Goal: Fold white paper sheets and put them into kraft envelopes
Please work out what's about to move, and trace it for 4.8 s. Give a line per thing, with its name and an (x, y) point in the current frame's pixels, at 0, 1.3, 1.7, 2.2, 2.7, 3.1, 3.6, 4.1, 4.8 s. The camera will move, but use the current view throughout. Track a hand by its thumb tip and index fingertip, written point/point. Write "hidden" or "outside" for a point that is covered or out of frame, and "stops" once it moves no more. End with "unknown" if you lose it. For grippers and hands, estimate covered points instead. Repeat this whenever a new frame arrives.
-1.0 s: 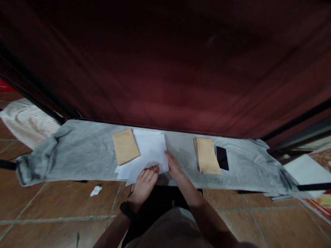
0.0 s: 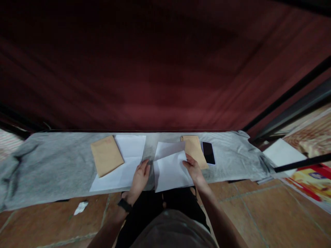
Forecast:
left hand: (149, 166)/(151, 162) (152, 159)/(150, 150) (165, 165)/(162, 156) (158, 168)/(153, 158) (160, 178)/(159, 167) (157, 179)/(153, 168) (162, 153)/(162, 146) (159, 147)/(154, 140) (159, 144)/(156, 138)

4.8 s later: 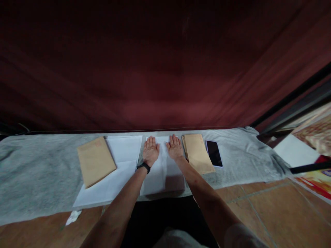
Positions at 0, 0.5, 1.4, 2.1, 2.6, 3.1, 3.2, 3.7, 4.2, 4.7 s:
white paper sheet: (162, 163) (162, 163) (162, 163) (163, 161) (168, 158) (167, 161) (166, 160) (164, 162) stops
left hand: (158, 145)/(153, 138) (160, 176)/(160, 163) (152, 195)/(150, 181) (148, 191)/(153, 184) (144, 179)/(142, 172) (147, 178)/(144, 172) (148, 178)/(144, 170) (149, 171)/(147, 164) (171, 166)/(170, 156) (160, 148)/(156, 141)
right hand: (167, 144)/(171, 137) (163, 165)/(163, 155) (182, 190)/(181, 176) (185, 184)/(178, 177) (205, 160)/(200, 160) (188, 131)/(185, 134) (184, 131)/(181, 133) (171, 174)/(167, 164) (170, 181)/(169, 171) (170, 181)/(169, 169)

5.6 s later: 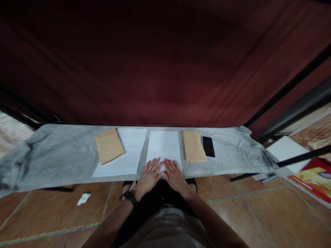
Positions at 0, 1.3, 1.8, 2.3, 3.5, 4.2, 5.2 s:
left hand: (161, 174)/(163, 163) (147, 174)/(156, 166) (147, 174)/(155, 166) (148, 172)/(154, 168) (147, 166)/(147, 169) (148, 156)/(147, 157) (150, 152)/(148, 153)
right hand: (164, 173)/(163, 163) (162, 151)/(160, 147) (167, 140)/(168, 135) (185, 175)/(175, 170) (179, 166)/(179, 163) (177, 157)/(180, 148) (165, 153)/(167, 145)

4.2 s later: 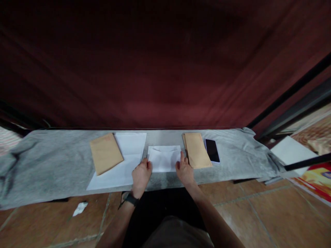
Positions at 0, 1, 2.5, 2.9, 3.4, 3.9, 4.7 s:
left hand: (149, 163)/(147, 164) (150, 159)/(148, 159) (161, 157)/(157, 149) (165, 164)/(164, 155) (159, 171)/(154, 161) (158, 171)/(152, 163) (161, 154)/(157, 148)
right hand: (179, 163)/(182, 153) (167, 158)/(168, 150) (169, 155)/(173, 147) (170, 156)/(174, 148) (167, 160)/(168, 152) (172, 172)/(175, 161) (172, 173)/(176, 162)

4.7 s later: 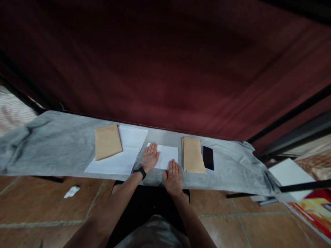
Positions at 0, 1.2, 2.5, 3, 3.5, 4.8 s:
left hand: (158, 153)/(156, 146) (158, 168)/(159, 159) (170, 162)/(170, 155) (154, 160)/(150, 152) unknown
right hand: (166, 172)/(171, 162) (163, 157)/(165, 150) (167, 173)/(171, 163) (166, 172)/(171, 162) (167, 172)/(171, 162) (175, 158)/(175, 156)

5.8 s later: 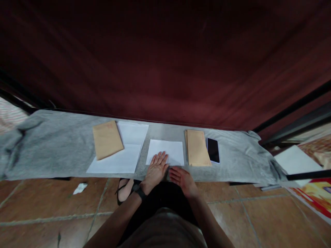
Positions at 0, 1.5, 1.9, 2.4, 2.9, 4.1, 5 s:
left hand: (167, 165)/(168, 157) (159, 152)/(159, 144) (166, 156)/(167, 147) (156, 166)/(159, 155) (156, 173)/(155, 161) (161, 169)/(163, 159) (158, 152)/(156, 143)
right hand: (177, 167)/(173, 168) (171, 150)/(175, 143) (172, 151)/(176, 143) (161, 163)/(162, 153) (169, 174)/(170, 163) (173, 168)/(172, 159) (170, 152)/(173, 144)

